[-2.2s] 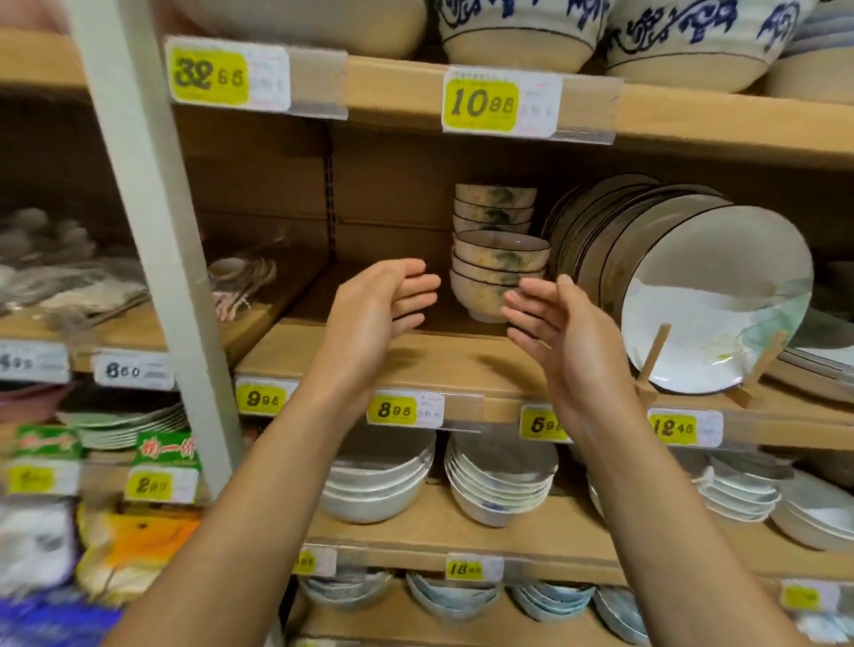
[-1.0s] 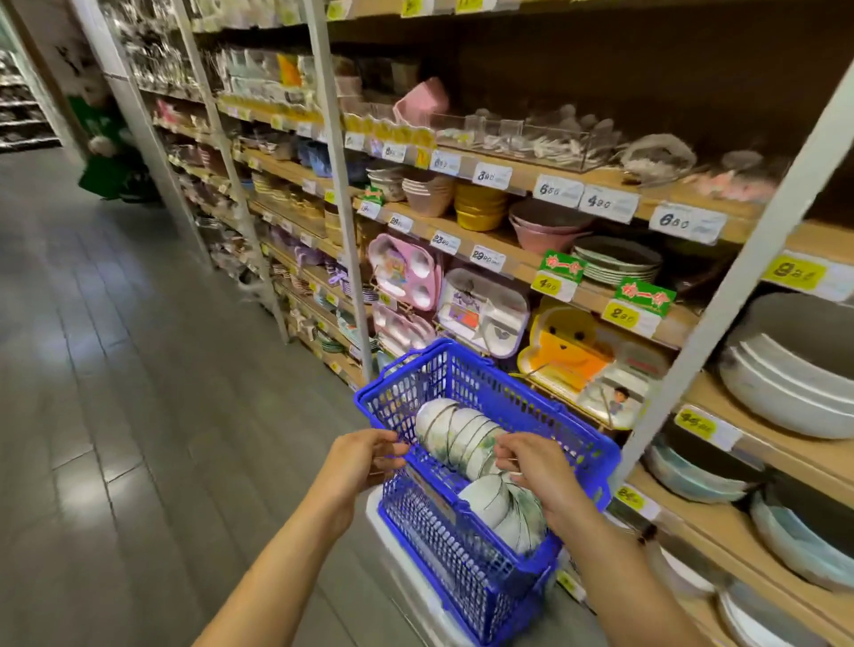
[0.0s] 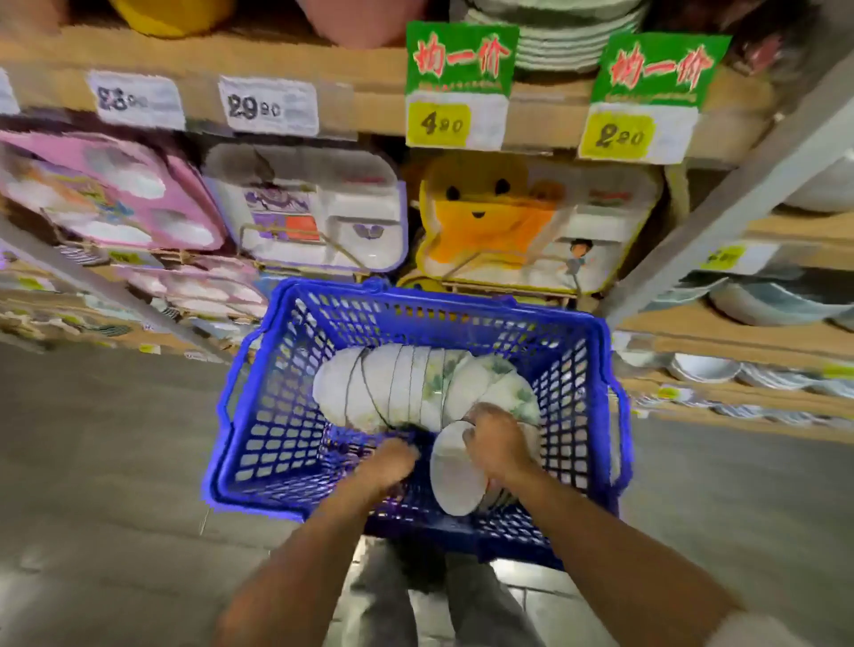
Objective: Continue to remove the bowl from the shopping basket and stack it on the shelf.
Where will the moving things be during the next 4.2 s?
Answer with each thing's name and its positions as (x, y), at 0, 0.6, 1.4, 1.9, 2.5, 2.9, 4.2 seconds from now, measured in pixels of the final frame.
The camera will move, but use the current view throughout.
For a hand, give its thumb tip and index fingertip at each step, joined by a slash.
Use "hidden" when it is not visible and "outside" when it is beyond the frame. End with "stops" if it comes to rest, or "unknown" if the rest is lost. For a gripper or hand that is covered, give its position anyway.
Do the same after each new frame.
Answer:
white floral bowl with dark rim: (458, 470) (466, 477) (455, 331) (650, 225) hidden hidden outside
left hand: (412, 457)/(414, 458) (439, 477)/(440, 472) (412, 301)/(434, 267) (548, 117)/(718, 34) unknown
right hand: (473, 428)/(473, 415) (497, 440)/(490, 423) (509, 295)/(509, 295) (831, 168)/(767, 74) unknown

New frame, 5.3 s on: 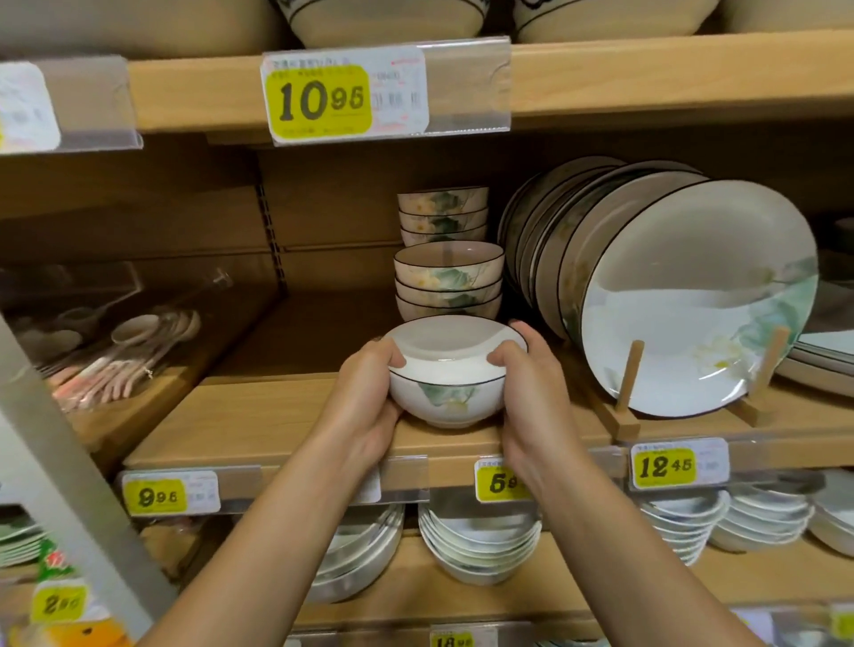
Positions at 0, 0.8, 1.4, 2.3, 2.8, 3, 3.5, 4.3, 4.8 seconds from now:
white floral bowl with dark rim: (451, 370) (455, 370) (454, 367) (457, 369) (447, 281) (448, 217) (444, 217) (446, 239) (448, 247)
left hand: (405, 373)/(418, 342) (408, 355)/(423, 337) (395, 352)/(393, 337) (410, 370)/(405, 333) (393, 285)/(412, 258) (395, 209)/(402, 209) (391, 199)/(403, 207) (387, 220)/(406, 232) (396, 220)/(415, 239)
right hand: (488, 357)/(492, 324) (487, 358)/(513, 319) (515, 332)/(515, 314) (515, 338)/(487, 337) (524, 265)/(497, 260) (515, 186)/(494, 193) (504, 177)/(495, 177) (485, 207)/(492, 211) (492, 220)/(488, 230)

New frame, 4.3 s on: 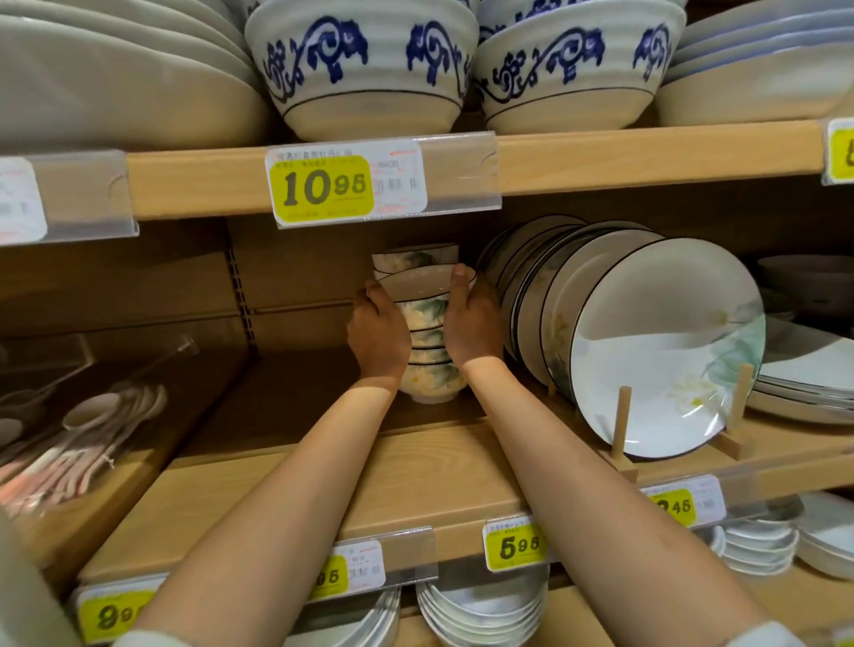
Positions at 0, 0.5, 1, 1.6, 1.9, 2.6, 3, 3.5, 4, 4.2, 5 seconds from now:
left hand: (366, 281)/(384, 291) (375, 281)/(392, 297) (374, 289)/(390, 307) (371, 286)/(381, 290) (348, 297)/(371, 305) outside unknown
right hand: (461, 266)/(465, 268) (468, 277)/(463, 285) (473, 277)/(473, 278) (465, 279)/(475, 275) (474, 322)/(456, 347) (394, 577)/(364, 592) outside unknown

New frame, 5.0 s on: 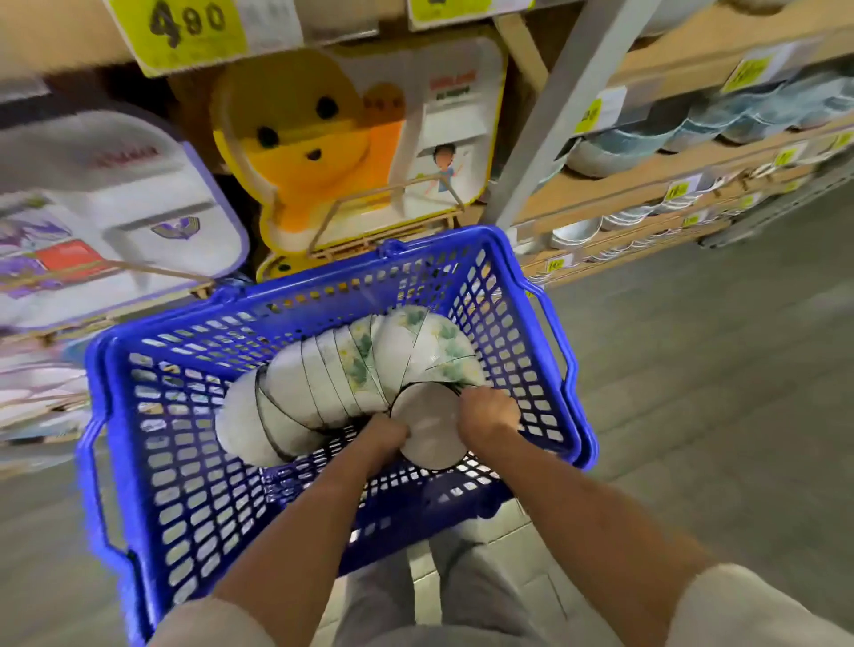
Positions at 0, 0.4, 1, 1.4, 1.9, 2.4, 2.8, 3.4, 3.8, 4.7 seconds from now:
white floral bowl with dark rim: (431, 426) (427, 425) (416, 400) (389, 295) hidden hidden hidden outside outside outside
left hand: (403, 437)/(400, 434) (405, 441)/(399, 434) (371, 423)/(368, 394) (305, 304)/(338, 231) unknown
right hand: (479, 411)/(474, 405) (471, 410)/(475, 400) (457, 401)/(466, 413) (488, 302)/(487, 335) unknown

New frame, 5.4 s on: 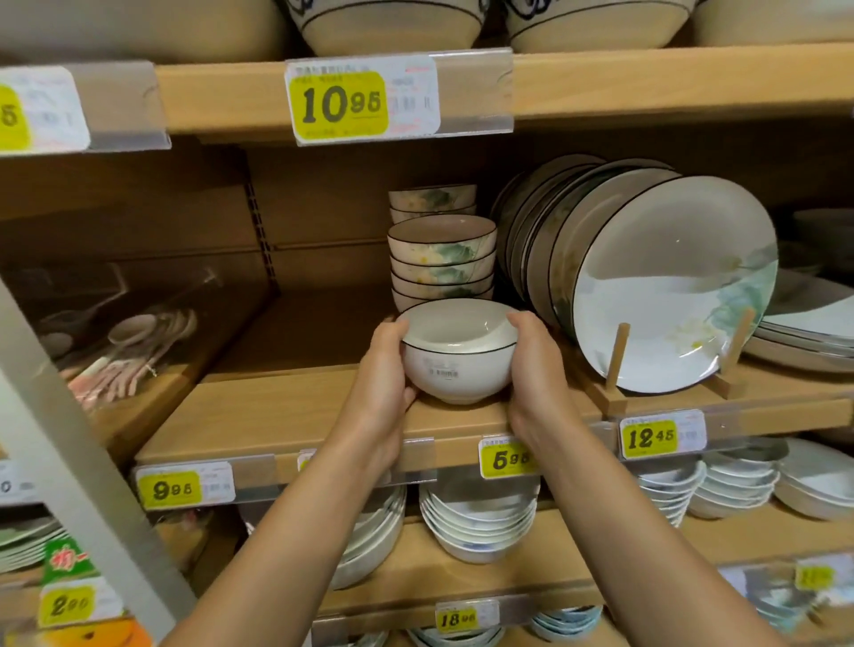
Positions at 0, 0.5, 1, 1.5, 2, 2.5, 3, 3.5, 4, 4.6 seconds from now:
white floral bowl with dark rim: (458, 351) (451, 347) (459, 353) (452, 270) (439, 202) (438, 214) (444, 223) stops
left hand: (409, 323)/(436, 319) (392, 333)/(392, 321) (417, 360)/(388, 319) (383, 272)/(375, 236) (391, 165)/(399, 168) (399, 187)/(405, 195) (400, 202)/(399, 202) (365, 209)/(395, 215) (131, 474)/(222, 459) unknown
right hand: (507, 314)/(490, 309) (507, 304)/(480, 312) (512, 313)/(505, 309) (512, 252)/(510, 231) (480, 159)/(493, 147) (475, 187)/(481, 179) (479, 199)/(487, 193) (479, 217)/(465, 227) (388, 369)/(339, 407) outside

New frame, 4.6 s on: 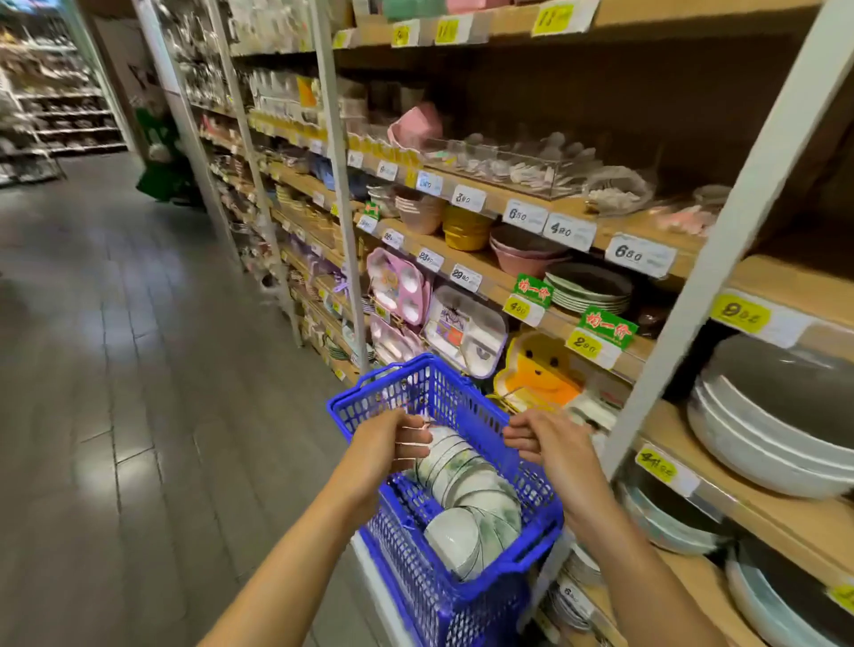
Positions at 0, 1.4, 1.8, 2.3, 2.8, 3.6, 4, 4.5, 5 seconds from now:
white floral bowl with dark rim: (454, 540) (445, 537) (444, 558) (441, 548) (459, 474) (510, 305) (653, 371) outside outside
left hand: (405, 416)/(429, 427) (431, 482)/(432, 491) (430, 528)/(429, 537) (426, 522)/(427, 529) (435, 458)/(452, 456) (506, 287)/(527, 288) (634, 326)/(670, 325) outside outside
right hand: (528, 415)/(507, 426) (464, 541)/(471, 551) (466, 573)/(473, 586) (457, 564)/(455, 573) (473, 493)/(463, 499) (563, 322)/(554, 337) (791, 413)/(803, 368) outside outside

